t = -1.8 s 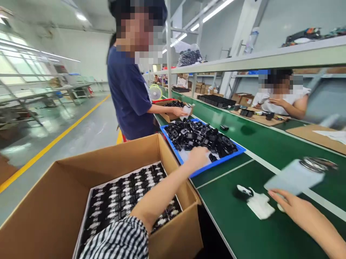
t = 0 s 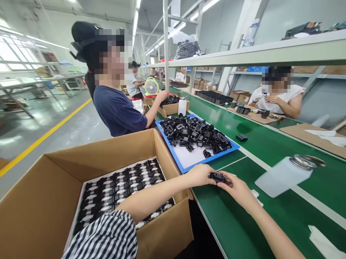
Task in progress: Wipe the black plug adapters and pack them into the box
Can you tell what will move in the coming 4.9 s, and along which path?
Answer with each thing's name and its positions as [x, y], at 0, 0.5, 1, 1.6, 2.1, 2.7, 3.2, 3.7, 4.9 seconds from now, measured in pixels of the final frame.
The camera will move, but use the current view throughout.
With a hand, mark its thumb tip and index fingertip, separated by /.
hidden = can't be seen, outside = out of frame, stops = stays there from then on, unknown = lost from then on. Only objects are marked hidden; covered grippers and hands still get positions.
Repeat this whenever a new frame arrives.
black adapter housing: [218, 181] [221, 181] [222, 180] [223, 178] [218, 177] [219, 176] [218, 175] [218, 177] [223, 168]
black plug cap: [217, 176] [221, 177] [222, 175] [222, 175] [220, 175] [219, 174] [220, 173] [219, 175] [225, 164]
black adapter housing: hidden hidden hidden hidden hidden [314, 174] outside [318, 175] [228, 188]
small white wiping cloth: [256, 197] [256, 197] [256, 197] [256, 197] [256, 197] [256, 197] [256, 197] [256, 197] [249, 191]
right hand: [220, 181]/[217, 174] [219, 182]/[217, 177] [221, 182]/[218, 180] [222, 182]/[222, 182] [318, 187]/[318, 194] [303, 172]/[313, 172] outside [294, 175]/[315, 160] [245, 186]/[246, 187]

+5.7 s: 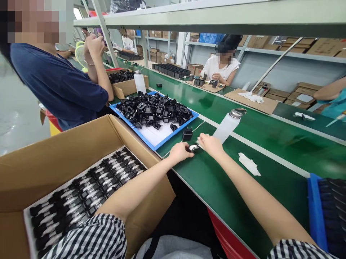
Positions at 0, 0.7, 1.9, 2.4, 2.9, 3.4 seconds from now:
black adapter housing: [192, 150] [193, 151] [195, 150] [195, 148] [192, 148] [193, 143]
black plug cap: hidden [181, 139] [195, 145] [196, 145] [193, 143] [193, 138]
small white wiping cloth: [200, 144] [210, 151] [212, 155] stops
left hand: [193, 155]/[189, 150] [180, 145]/[181, 138] [193, 152]/[192, 145] [192, 153]/[188, 148] [187, 154]/[183, 146] [190, 150]/[184, 136]
right hand: [198, 139]/[199, 140] [208, 143]/[210, 147] [195, 149]/[191, 143] [196, 150]/[192, 145] [194, 146]/[193, 145] [192, 145]/[193, 129]

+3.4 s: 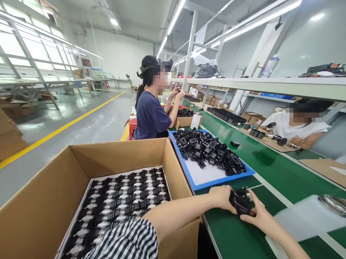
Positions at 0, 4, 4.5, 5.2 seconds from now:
left hand: [239, 215]/[232, 191] [224, 227]/[230, 216] [153, 248]/[157, 243] [223, 214]/[219, 190]

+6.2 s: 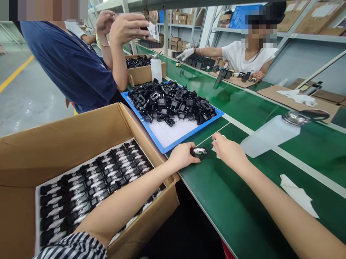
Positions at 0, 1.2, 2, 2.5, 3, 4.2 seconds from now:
black plug cap: hidden [172, 122] [189, 129] [211, 149] [200, 148] [197, 146]
small white wiping cloth: [217, 146] [226, 154] [226, 154] [226, 154] [226, 154] hidden
left hand: [199, 160]/[195, 154] [174, 128]/[172, 120] [189, 124]/[187, 125] [211, 157]/[215, 122] [198, 156]/[196, 150] [196, 158]/[193, 153]

